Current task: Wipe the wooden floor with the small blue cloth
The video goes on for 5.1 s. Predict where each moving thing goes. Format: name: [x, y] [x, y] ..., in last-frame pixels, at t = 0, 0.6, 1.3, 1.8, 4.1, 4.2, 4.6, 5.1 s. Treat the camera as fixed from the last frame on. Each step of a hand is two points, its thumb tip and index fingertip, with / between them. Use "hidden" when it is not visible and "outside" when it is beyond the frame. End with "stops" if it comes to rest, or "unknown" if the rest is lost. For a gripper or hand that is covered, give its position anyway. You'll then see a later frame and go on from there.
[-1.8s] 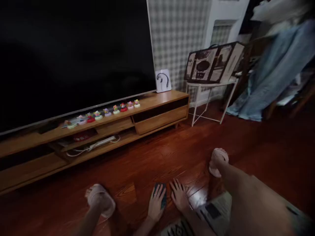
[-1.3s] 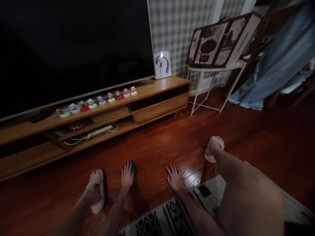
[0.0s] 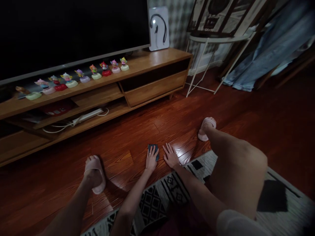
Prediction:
small blue cloth: [153, 152] [126, 154] [123, 152] [154, 154] hidden hidden [150, 144] [118, 150]
left hand: [154, 160]/[159, 148] [132, 159]/[132, 149] [128, 162]/[130, 149] [154, 163]/[157, 150] unknown

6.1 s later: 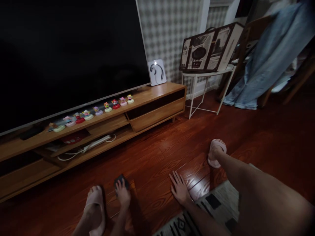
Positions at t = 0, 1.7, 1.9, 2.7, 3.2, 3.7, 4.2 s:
small blue cloth: [121, 184] [159, 183] [158, 184] [157, 181] [157, 181] [191, 163] [156, 184]
left hand: [123, 191]/[123, 179] [161, 192]/[159, 177] [161, 190]/[156, 176] unknown
right hand: [172, 185]/[169, 173] [168, 182]/[164, 172] [162, 185]/[155, 176] [156, 186]/[149, 179] [159, 189]/[148, 184] [182, 175]/[173, 166] [160, 189]/[150, 180]

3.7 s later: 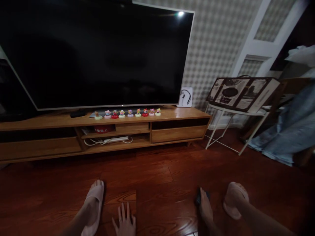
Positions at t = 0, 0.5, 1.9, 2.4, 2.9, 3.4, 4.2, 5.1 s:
small blue cloth: [202, 198] [156, 206] [196, 194] [149, 213] [202, 195] [159, 205] [159, 202] [155, 208]
left hand: [121, 204]/[117, 190] [133, 214]/[129, 204] [128, 217]/[127, 204] stops
right hand: [188, 208]/[181, 193] [159, 214]/[151, 198] [195, 200]/[188, 188] [152, 223]/[143, 209] [199, 200]/[195, 190] [164, 213]/[153, 201] [165, 214]/[155, 195] [158, 216]/[150, 207]

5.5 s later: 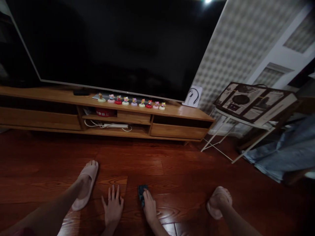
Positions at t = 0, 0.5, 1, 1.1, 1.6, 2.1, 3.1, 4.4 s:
small blue cloth: [143, 195] [143, 195] [167, 183] [164, 191] [163, 192] [141, 206] [139, 199] [181, 190]
right hand: [146, 202]/[140, 192] [145, 207]/[140, 188] [167, 193]/[168, 176] [165, 198]/[165, 180] [161, 198]/[160, 182] [142, 211]/[133, 206] [141, 206]/[131, 201] [180, 196]/[175, 184]

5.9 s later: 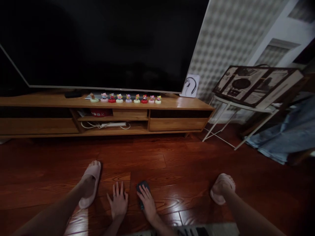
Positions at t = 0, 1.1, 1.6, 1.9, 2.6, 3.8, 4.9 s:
small blue cloth: [143, 195] [145, 191] [182, 184] [147, 190] [136, 209] [145, 195] [142, 195]
right hand: [144, 199]/[136, 192] [146, 195]/[139, 189] [180, 189]/[178, 179] [148, 200]/[141, 186] [136, 218]/[127, 206] [146, 207]/[139, 190] [144, 203]/[137, 189]

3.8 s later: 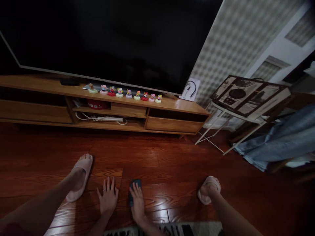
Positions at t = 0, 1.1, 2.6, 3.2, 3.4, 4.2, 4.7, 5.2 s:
small blue cloth: [135, 192] [132, 192] [178, 179] [134, 193] [128, 196] [160, 183] [144, 185] [188, 186]
right hand: [135, 203]/[129, 187] [134, 199]/[128, 185] [177, 182]/[173, 173] [134, 205]/[129, 188] [128, 207]/[122, 196] [156, 190]/[156, 177] [146, 194]/[139, 185] [184, 188]/[186, 179]

